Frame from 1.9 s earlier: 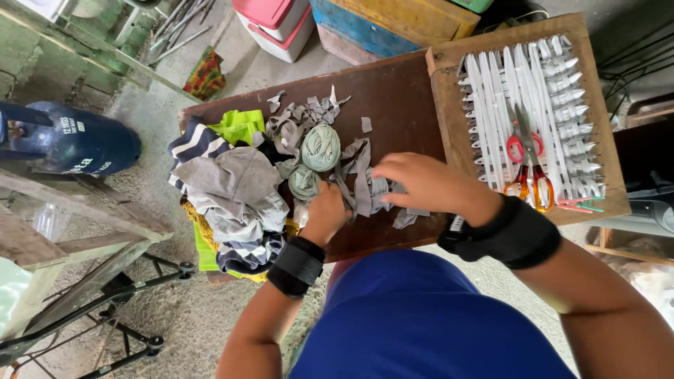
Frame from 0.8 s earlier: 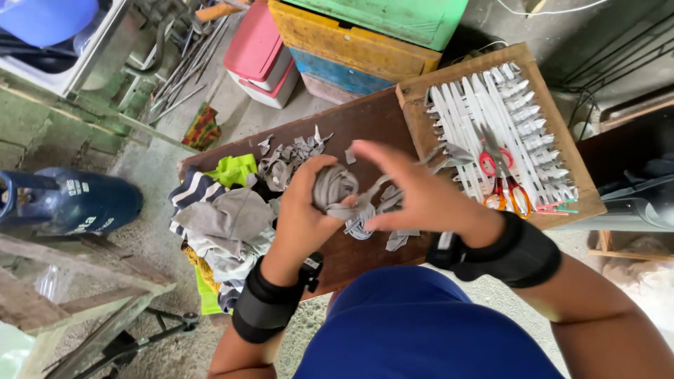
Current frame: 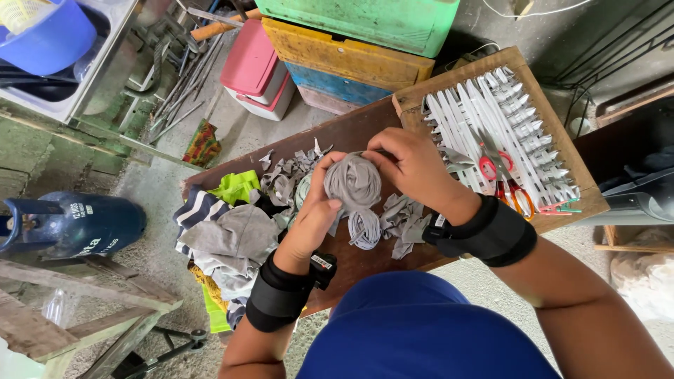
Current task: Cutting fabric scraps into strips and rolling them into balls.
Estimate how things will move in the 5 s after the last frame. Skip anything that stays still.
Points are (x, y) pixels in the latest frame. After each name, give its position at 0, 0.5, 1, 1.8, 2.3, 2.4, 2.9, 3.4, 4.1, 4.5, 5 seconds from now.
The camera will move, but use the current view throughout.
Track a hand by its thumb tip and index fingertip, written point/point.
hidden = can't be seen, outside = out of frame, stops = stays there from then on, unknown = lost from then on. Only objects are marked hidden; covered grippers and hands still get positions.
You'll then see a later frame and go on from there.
grey fabric-strip ball: (353, 182) (328, 165) (357, 197) (351, 198) (356, 197) (374, 214) (318, 202) (371, 229) (355, 235) (318, 194) (317, 193)
left hand: (337, 203)/(347, 156) (340, 185)/(307, 147) (345, 221)/(345, 174) (345, 228)/(335, 182) (360, 220)/(343, 183) (370, 233)/(358, 192) (333, 225)/(295, 202) (362, 262)/(349, 216) (345, 257)/(335, 209) (317, 219)/(304, 183) (323, 220)/(295, 184)
right hand: (366, 157)/(373, 152) (367, 215)/(369, 206) (360, 171)/(358, 169) (357, 185)/(351, 177) (383, 212)/(378, 202) (378, 198)/(375, 189) (375, 238)/(381, 230) (361, 196)/(353, 195) (356, 200)/(355, 191) (367, 240)/(365, 229) (357, 242)/(369, 234)

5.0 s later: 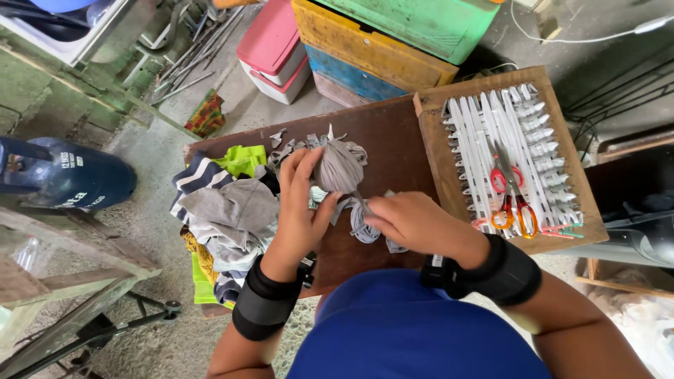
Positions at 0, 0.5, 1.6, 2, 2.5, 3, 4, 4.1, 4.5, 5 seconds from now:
grey fabric-strip ball: (339, 166) (362, 192) (358, 187) (344, 160) (372, 196) (360, 169) (340, 156) (336, 157) (361, 178) (336, 141)
left hand: (339, 196)/(319, 153) (350, 220)/(345, 168) (363, 224)/(352, 160) (369, 185)/(331, 138) (374, 213)/(378, 171) (376, 202)/(350, 145) (359, 181)/(324, 130) (356, 179)/(327, 131) (353, 204)/(360, 152) (350, 158)/(320, 116)
right hand: (368, 224)/(380, 218) (374, 170)/(367, 163) (386, 157)/(383, 153) (364, 207)/(367, 197) (382, 197)/(388, 183) (377, 202)/(380, 198) (361, 212)/(367, 200) (365, 208)/(370, 197) (374, 150)/(377, 142) (377, 184)/(385, 173)

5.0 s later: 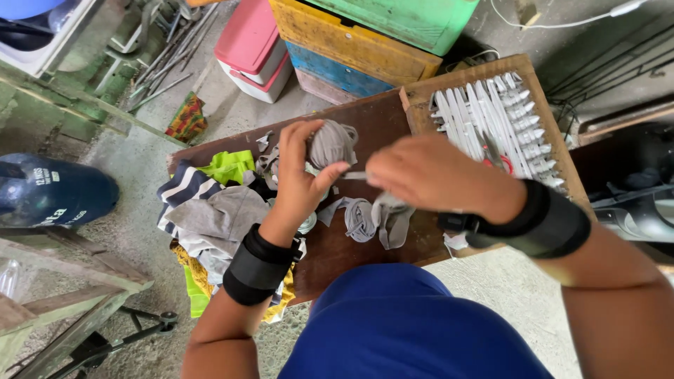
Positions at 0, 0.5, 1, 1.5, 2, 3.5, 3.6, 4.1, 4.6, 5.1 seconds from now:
grey fabric-strip ball: (331, 145) (343, 156) (331, 156) (352, 196) (311, 159) (341, 149) (340, 146) (369, 177) (370, 175) (346, 132)
left hand: (346, 162)/(313, 121) (339, 179)/(325, 132) (346, 168)/(320, 132) (342, 195)/(353, 162) (284, 151)/(310, 135) (312, 145)/(347, 124) (314, 144)/(337, 117) (368, 191)/(363, 148) (384, 203)/(363, 145) (349, 134)/(341, 101)
right hand: (375, 187)/(382, 176) (356, 164)/(351, 157) (348, 202)/(355, 193) (365, 170)/(365, 159) (339, 180)/(341, 174) (358, 155)/(352, 149) (356, 179)/(353, 170) (383, 162)/(381, 153) (376, 143)/(374, 140) (362, 186)/(367, 184)

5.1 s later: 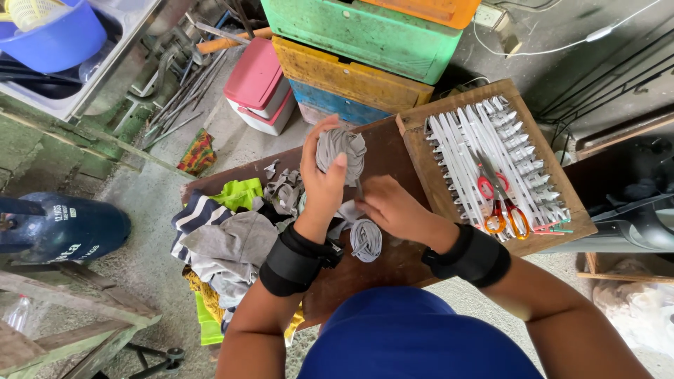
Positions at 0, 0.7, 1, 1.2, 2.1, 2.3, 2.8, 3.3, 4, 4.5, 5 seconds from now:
grey fabric-strip ball: (340, 155) (377, 184) (353, 171) (345, 162) (367, 209) (351, 195) (343, 172) (330, 189) (303, 263) (325, 260) hidden
blue-grey fabric-strip ball: (365, 240) (365, 240) (365, 240) (365, 240) (365, 240) (365, 240) (365, 240) (365, 240) (364, 243) (368, 217) (350, 233)
left hand: (343, 156)/(334, 127) (384, 198)/(377, 154) (335, 166)/(356, 136) (332, 153)/(340, 136) (365, 225)/(370, 184) (330, 188)/(353, 166) (333, 176)/(319, 144) (340, 205)/(314, 177) (313, 276)/(292, 238) (333, 275)/(326, 243) (366, 254)/(339, 206)
right hand: (359, 205)/(364, 203) (385, 155)/(388, 152) (382, 157)/(382, 163) (364, 197)/(367, 192) (380, 189)/(376, 182) (378, 179)/(375, 169) (365, 188)/(363, 182) (354, 203)/(345, 205) (374, 258)/(361, 229) (368, 217)/(372, 197) (352, 241)/(339, 202)

